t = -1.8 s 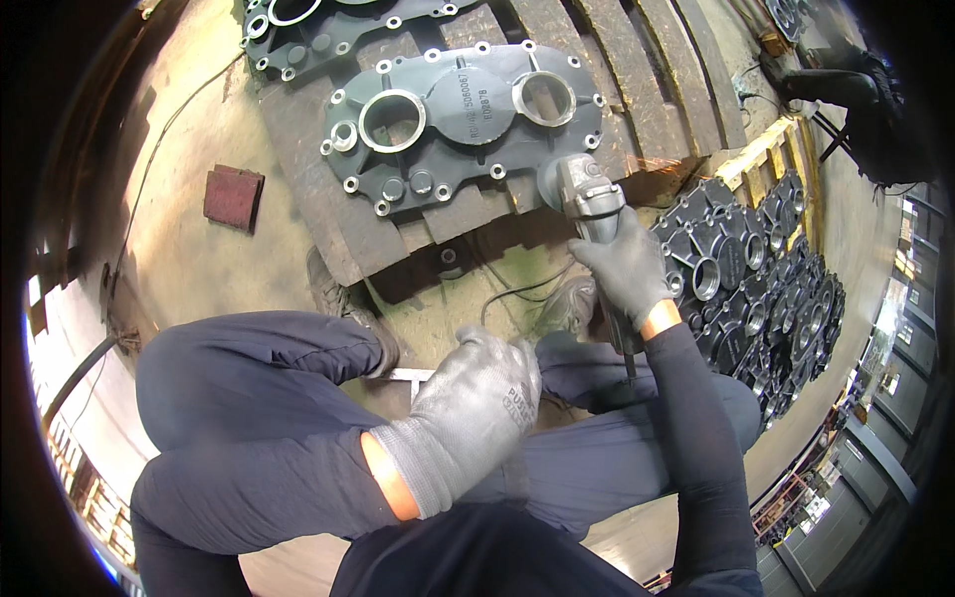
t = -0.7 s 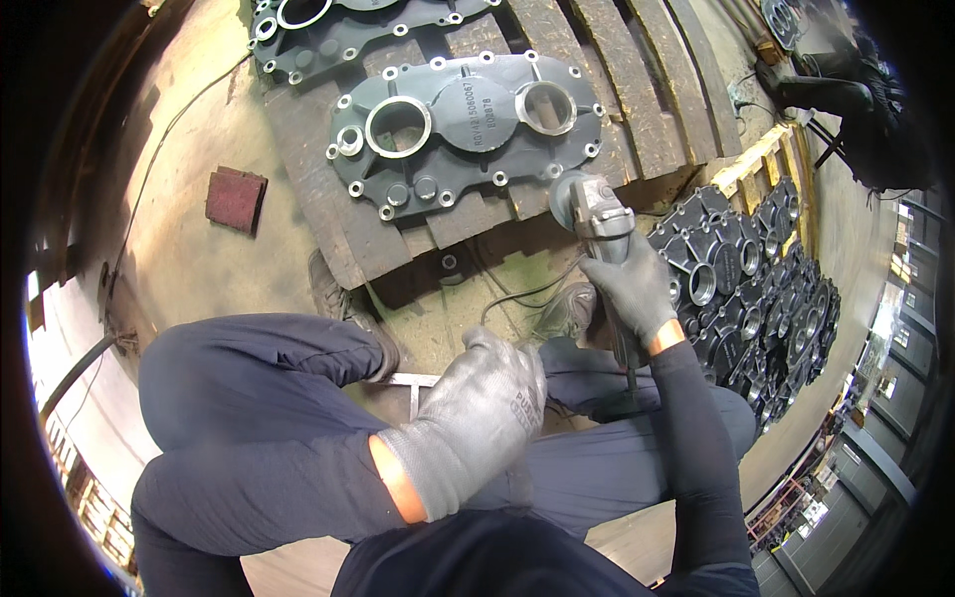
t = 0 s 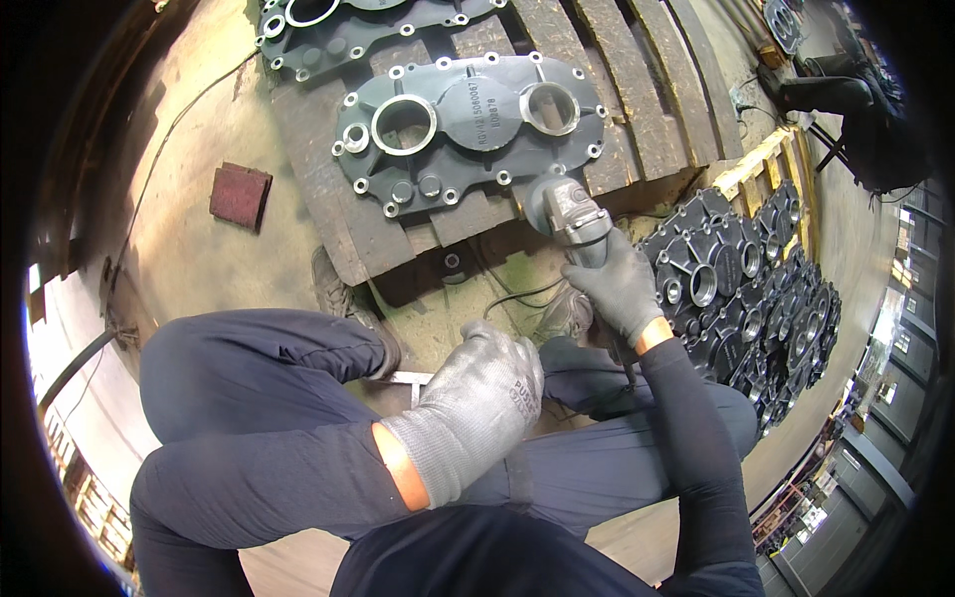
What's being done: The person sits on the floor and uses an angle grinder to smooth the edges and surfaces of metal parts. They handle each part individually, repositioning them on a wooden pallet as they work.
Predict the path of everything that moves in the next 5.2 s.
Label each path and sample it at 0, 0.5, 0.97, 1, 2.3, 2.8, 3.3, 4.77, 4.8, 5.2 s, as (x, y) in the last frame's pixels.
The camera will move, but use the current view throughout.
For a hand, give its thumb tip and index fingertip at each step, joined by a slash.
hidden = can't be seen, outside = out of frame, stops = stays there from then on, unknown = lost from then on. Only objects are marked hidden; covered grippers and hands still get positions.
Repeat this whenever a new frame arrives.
corded angle grinder: (589, 246) (572, 253) (559, 242) (557, 241) (515, 258) (515, 253) (523, 244) (453, 275) (451, 273) (440, 273)
left hand: (504, 399)/(501, 368) (514, 413)/(501, 373) (497, 403)/(494, 373) (494, 402)/(493, 374) (489, 414)/(493, 386) (489, 411)/(496, 383) (489, 411)/(495, 385) (480, 427)/(486, 400) stops
right hand: (569, 268)/(598, 242) (553, 277)/(582, 247) (536, 265)/(568, 236) (536, 267)/(567, 238) (503, 285)/(531, 243) (502, 278)/(528, 237) (509, 271)/(533, 229) (441, 302)/(462, 259) (438, 300)/(460, 257) (428, 297)/(449, 255)

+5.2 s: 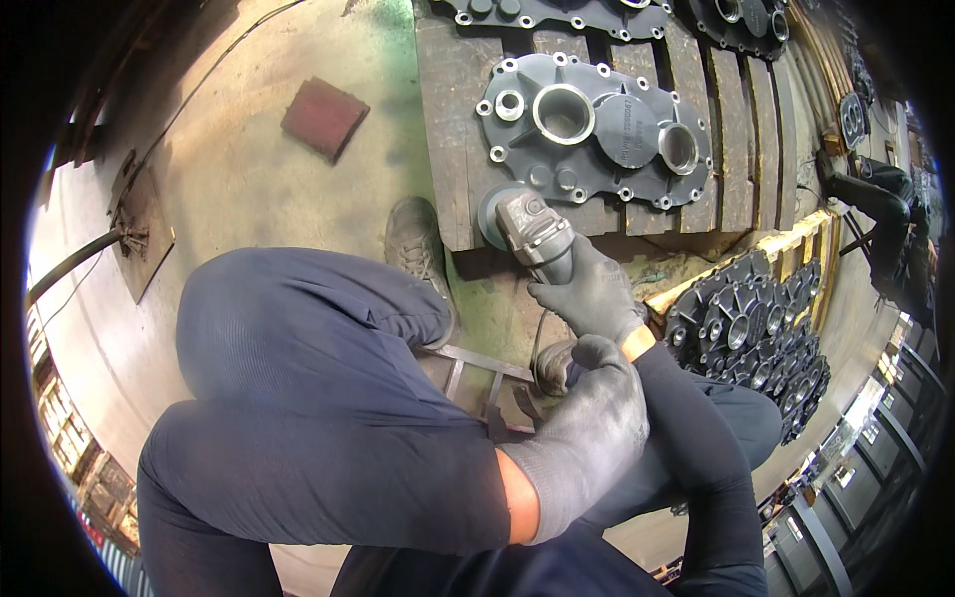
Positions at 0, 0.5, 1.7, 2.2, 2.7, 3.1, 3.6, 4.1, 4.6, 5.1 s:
corded angle grinder: (552, 263) (544, 257) (528, 266) (539, 259) (538, 281) (536, 263) (525, 295) (516, 249) (511, 238) (497, 241)
left hand: (589, 417)/(594, 389) (585, 418)/(588, 392) (589, 403)/(603, 376) (583, 414)/(591, 392) (575, 386)/(594, 364) (554, 380)/(576, 354) (564, 386)/(587, 358) (580, 391)/(603, 361) (588, 394)/(611, 362) (600, 399)/(623, 368)
right hand: (537, 283)/(561, 248) (528, 281)/(557, 245) (519, 297)/(546, 260) (514, 292)/(553, 253) (513, 305)/(548, 272) (510, 284)/(546, 255) (501, 316)/(533, 277) (487, 268)/(526, 245) (487, 259)/(527, 233) (477, 265)/(518, 234)

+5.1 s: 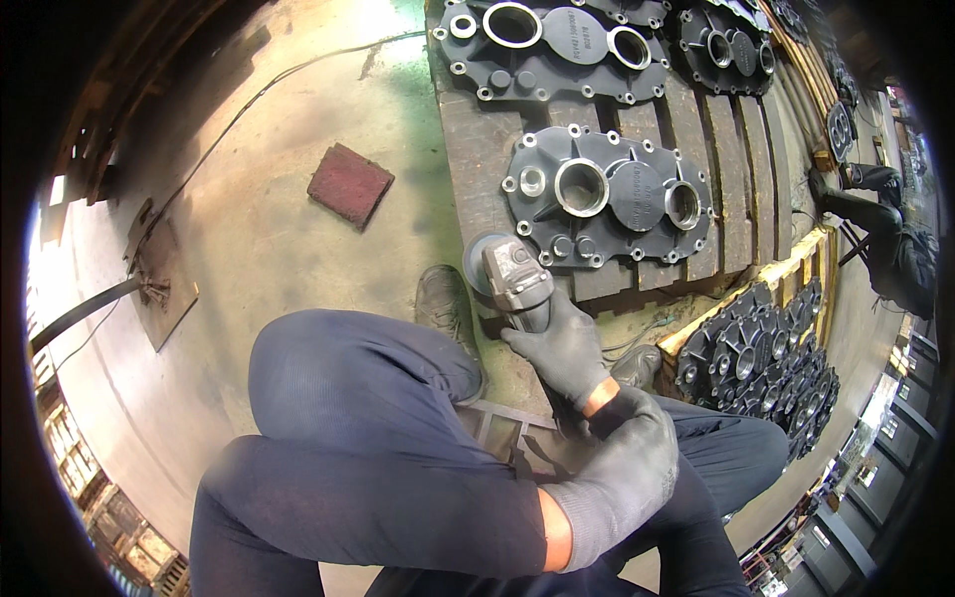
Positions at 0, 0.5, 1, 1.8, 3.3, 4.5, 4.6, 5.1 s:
corded angle grinder: (530, 309) (515, 250) (511, 233) (738, 343) (820, 339) stops
left hand: (629, 447)/(648, 420) (635, 461)/(656, 432) (633, 457)/(645, 433) (655, 420)/(657, 403) (596, 318)/(599, 298) (607, 329)/(608, 306) (605, 330)/(607, 306) (610, 308)/(603, 300)
right hand: (513, 332)/(548, 300) (492, 269)/(531, 255) (489, 260)/(527, 239) (722, 337)/(723, 319) (851, 335)/(829, 305) (842, 326)/(822, 304) (841, 325)/(821, 302) (849, 320)/(829, 295)

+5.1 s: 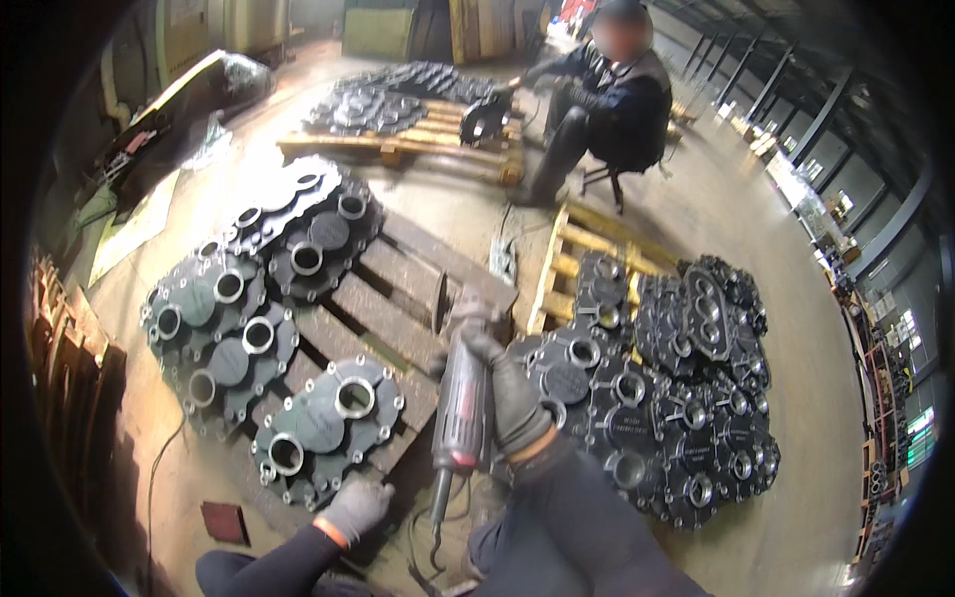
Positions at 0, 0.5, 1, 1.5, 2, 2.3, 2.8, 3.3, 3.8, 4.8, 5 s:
corded angle grinder: (466, 382) (540, 359) (531, 364) (533, 366) (528, 369) (526, 371) (524, 375) (511, 377) (506, 384) (487, 386) (485, 390)
grey cast metal gearbox cover: (325, 428) (325, 428) (325, 428) (325, 428) (325, 428) (336, 428) (336, 427) (335, 426) (359, 447) (348, 481) (347, 482)
left hand: (385, 500)/(379, 499) (398, 512)/(396, 508) (422, 424)/(413, 395) (421, 437)/(420, 408) (391, 420)/(390, 396) (391, 428)/(390, 413) (393, 393)/(381, 401) (395, 395)/(384, 402) (396, 441)/(395, 434) (318, 442)/(305, 451) (323, 443)/(310, 452)
right hand: (473, 331)/(448, 341) (555, 295)/(527, 297) (544, 303)/(511, 307) (538, 307)/(510, 309) (533, 310)/(505, 317) (531, 312)/(506, 322) (526, 316)/(502, 327) (514, 320)/(488, 339) (500, 331)/(472, 350) (478, 335)/(460, 349) (476, 337)/(461, 350)

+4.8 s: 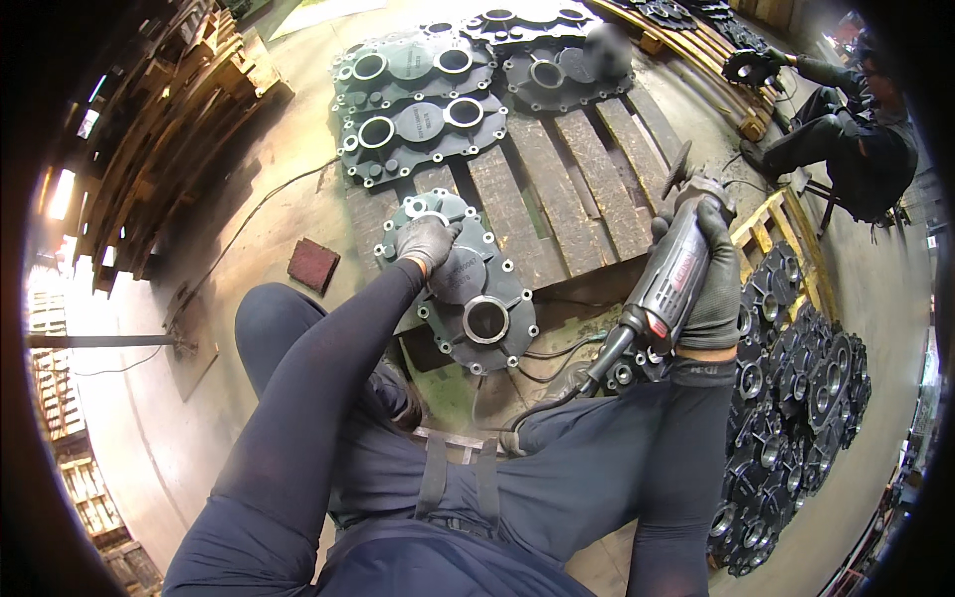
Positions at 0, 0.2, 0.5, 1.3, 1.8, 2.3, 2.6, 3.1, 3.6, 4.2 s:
corded angle grinder: (680, 257) (675, 260) (674, 252) (632, 239) (643, 233) (638, 249) (627, 252) (622, 248) (633, 257) (625, 243)
grey cast metal gearbox cover: (460, 281) (456, 282) (456, 285) (470, 260) (499, 283) (502, 268) (494, 261) (475, 226) (482, 237) (470, 239)
left hand: (455, 228)/(435, 232) (457, 234)/(437, 237) (457, 233)/(446, 233) (503, 223)/(491, 215) (533, 262)/(538, 251) (510, 342)/(534, 320) (487, 333)/(520, 317) (504, 245)/(508, 218) (529, 249)/(532, 250) (621, 302)/(603, 271)
right hand: (708, 202)/(672, 209) (703, 203)/(671, 212) (699, 194)/(666, 208) (655, 194)/(628, 203) (669, 185)/(635, 197) (660, 185)/(631, 201) (642, 190)/(622, 203) (639, 186)/(617, 205) (643, 198)/(622, 211) (641, 204)/(621, 205)

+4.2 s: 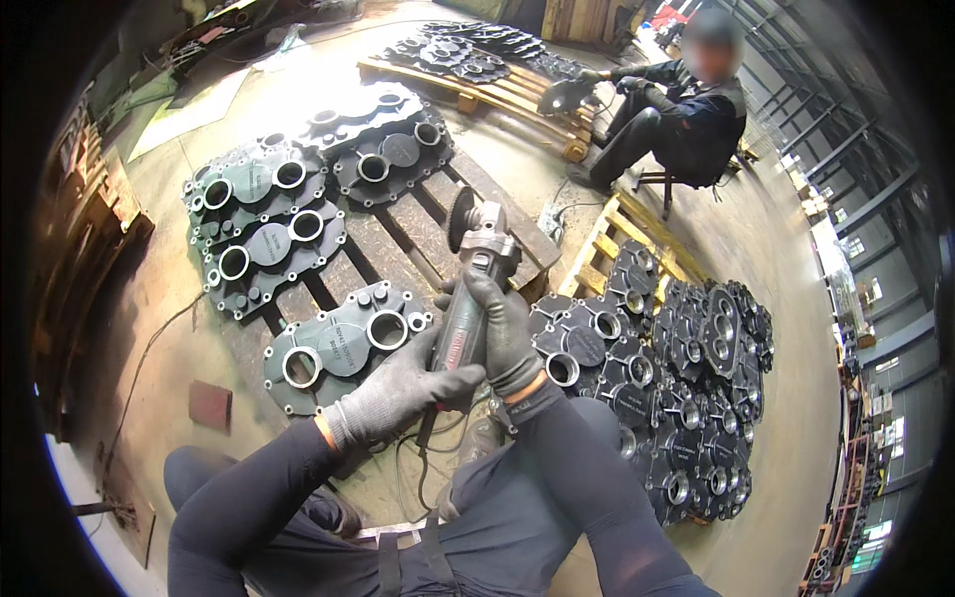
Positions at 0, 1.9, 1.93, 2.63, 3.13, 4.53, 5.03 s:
corded angle grinder: (470, 313) (427, 307) stops
left hand: (480, 366)/(461, 342) (441, 381)/(411, 334) (442, 381)/(411, 334) (448, 380)/(407, 339) (453, 379)/(412, 341) (450, 382)/(412, 349) (450, 382)/(414, 354)
right hand: (473, 276)/(459, 281) (413, 288)/(413, 288) (412, 288)/(412, 289) (418, 287)/(415, 290) (420, 291)/(420, 295) stops

